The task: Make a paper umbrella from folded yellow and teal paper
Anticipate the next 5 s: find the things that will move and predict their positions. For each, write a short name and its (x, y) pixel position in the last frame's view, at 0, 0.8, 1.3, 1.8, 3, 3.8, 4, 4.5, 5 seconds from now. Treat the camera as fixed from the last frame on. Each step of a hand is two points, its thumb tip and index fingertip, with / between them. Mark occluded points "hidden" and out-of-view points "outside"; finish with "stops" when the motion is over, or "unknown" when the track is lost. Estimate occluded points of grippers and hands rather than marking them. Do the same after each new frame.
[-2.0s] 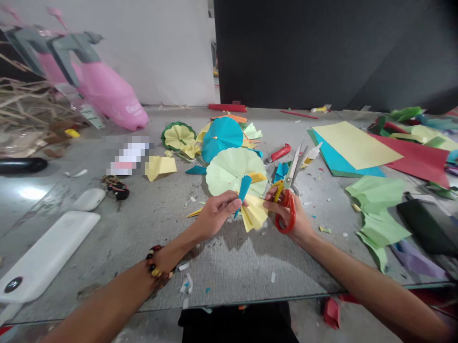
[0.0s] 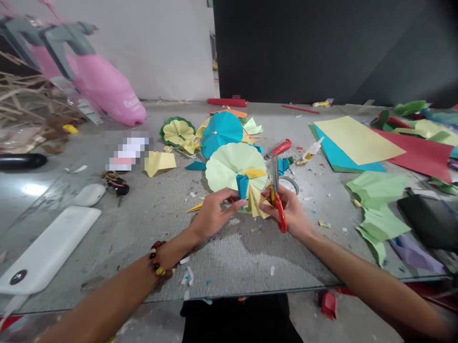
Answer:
scissors with red and yellow handles: (277, 193) (274, 195) (271, 197) (264, 204) (279, 195) (289, 188) stops
pleated pale yellow paper: (258, 202) (259, 209) (260, 215) (256, 215) (260, 203) (269, 194) stops
folded teal paper wedge: (243, 188) (248, 197) (247, 200) (247, 199) (246, 213) (253, 204) (252, 207) (251, 205) (249, 201)
left hand: (246, 201)/(242, 202) (251, 212)/(248, 212) (249, 214)/(250, 213) (247, 213)/(249, 213) (247, 209)/(252, 201) (251, 223)/(253, 217) (245, 218)/(256, 216) (248, 222)/(253, 220) (246, 216)/(251, 216)
right hand: (257, 209)/(266, 198) (262, 214)/(260, 205) (261, 215)/(256, 205) (257, 220)/(263, 212) (256, 207)/(266, 196) (268, 194)/(278, 190) (267, 195)/(277, 191) (266, 195)/(276, 193) (265, 196)/(274, 191)

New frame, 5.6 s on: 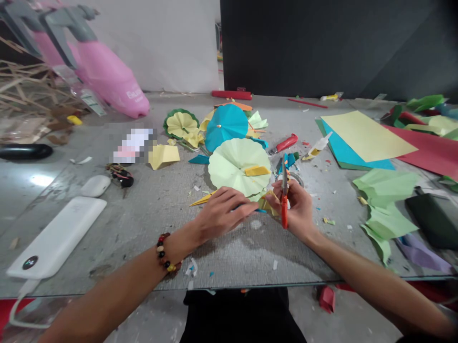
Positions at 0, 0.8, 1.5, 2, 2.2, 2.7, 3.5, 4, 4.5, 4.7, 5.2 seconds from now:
scissors with red and yellow handles: (284, 193) (278, 196) (280, 197) (279, 196) (279, 197) (279, 197) (285, 203) (287, 199) (289, 197) (289, 194) (283, 200)
pleated pale yellow paper: (268, 203) (259, 202) (259, 202) (260, 203) (259, 203) (259, 203) (256, 208) (255, 206) (258, 204) (256, 203) (253, 200)
folded teal paper wedge: (260, 211) (250, 199) (249, 200) (248, 202) (248, 202) (248, 199) (237, 218) (239, 213) (237, 212) (236, 211) (244, 221)
left hand: (252, 211)/(257, 207) (246, 206)/(248, 199) (250, 204)/(251, 199) (250, 205)/(251, 200) (250, 204)/(251, 200) (250, 202)/(252, 196) (255, 216)/(264, 192) (252, 207)/(264, 190) (251, 207)/(258, 202) (256, 212)/(256, 201) (250, 206)/(248, 199)
right hand: (265, 197)/(274, 191) (263, 200)/(272, 196) (265, 199)/(272, 194) (265, 198)/(272, 193) (265, 199)/(270, 193) (265, 199)/(270, 193) (257, 213)/(264, 202) (258, 211)/(265, 198) (259, 208)/(266, 197) (260, 206)/(265, 196) (254, 217)/(256, 205)

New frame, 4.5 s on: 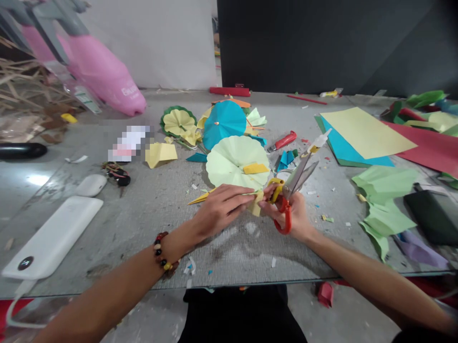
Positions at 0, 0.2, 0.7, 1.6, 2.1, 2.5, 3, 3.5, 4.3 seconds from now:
scissors with red and yellow handles: (288, 194) (287, 192) (282, 197) (278, 194) (280, 194) stops
folded teal paper wedge: (235, 210) (234, 210) (242, 219) stops
left hand: (249, 205)/(256, 200) (254, 210)/(255, 199) (248, 204)/(246, 197) (248, 201)/(245, 201) (245, 202)/(248, 186) (241, 196)/(244, 191) (249, 202)/(252, 190) (239, 192)/(246, 189) (248, 200)/(247, 196)
right hand: (257, 206)/(264, 195) (258, 204)/(263, 193) (253, 215)/(254, 203) (254, 213)/(260, 201) (255, 210)/(266, 202) (257, 208)/(266, 199) (255, 209)/(267, 200) (256, 210)/(266, 201) (256, 210)/(263, 197)

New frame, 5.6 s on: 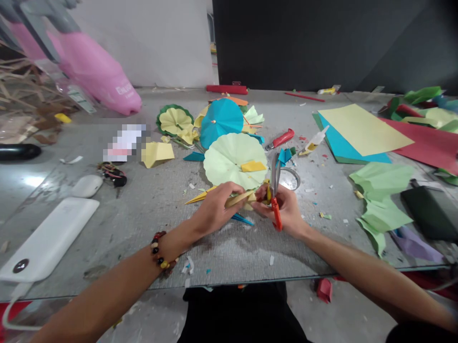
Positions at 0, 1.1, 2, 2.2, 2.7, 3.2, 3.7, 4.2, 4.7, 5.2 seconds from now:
scissors with red and yellow handles: (274, 192) (280, 191) (280, 189) (278, 190) (278, 191) (280, 191) stops
pleated pale yellow paper: (243, 199) (248, 208) (249, 205) (248, 205) (248, 204) (248, 206) (245, 201) stops
left hand: (247, 200)/(244, 196) (244, 206)/(253, 200) (252, 206)/(246, 204) (249, 201)/(248, 202) (250, 204)/(252, 199) (249, 203)/(252, 201) (254, 217)/(256, 193) (252, 209)/(258, 193) (253, 210)/(257, 193) (249, 206)/(255, 196)
right hand: (251, 210)/(259, 198) (253, 207)/(264, 197) (253, 208)/(260, 195) (252, 210)/(258, 196) (252, 211)/(262, 198) (253, 207)/(264, 198) (256, 201)/(263, 190) stops

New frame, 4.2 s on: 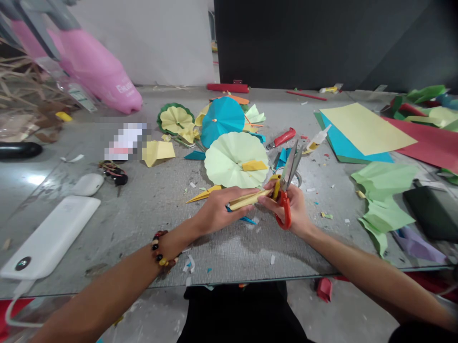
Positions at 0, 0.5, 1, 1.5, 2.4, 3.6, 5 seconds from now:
left hand: (253, 208)/(260, 192) (254, 209)/(258, 192) (251, 205)/(257, 195) (258, 217)/(258, 193) (242, 200)/(260, 195) (250, 202)/(254, 197) (251, 206)/(252, 203)

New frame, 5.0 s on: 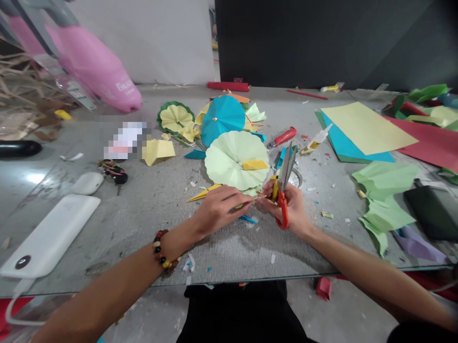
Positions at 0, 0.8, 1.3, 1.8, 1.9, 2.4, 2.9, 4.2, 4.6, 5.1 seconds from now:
pleated pale yellow paper: (250, 201) (251, 199) (250, 199) (250, 199) (250, 199) (250, 200) (251, 201) (246, 201) (246, 193) (251, 196)
left hand: (251, 205)/(253, 202) (252, 204)/(251, 202) (251, 203)/(252, 201) (250, 204)/(251, 203) (250, 204)/(251, 202) (250, 204)/(251, 202) (253, 207)/(251, 204) (250, 204)/(256, 195) (250, 196)/(245, 183) (251, 203)/(256, 198)
right hand: (255, 204)/(264, 192) (256, 202)/(265, 190) (256, 204)/(266, 195) (257, 201)/(266, 194) (257, 202)/(266, 195) (258, 201)/(267, 195) (256, 203)/(266, 195) (261, 192)/(269, 185) (256, 201)/(264, 189) (261, 195)/(269, 188)

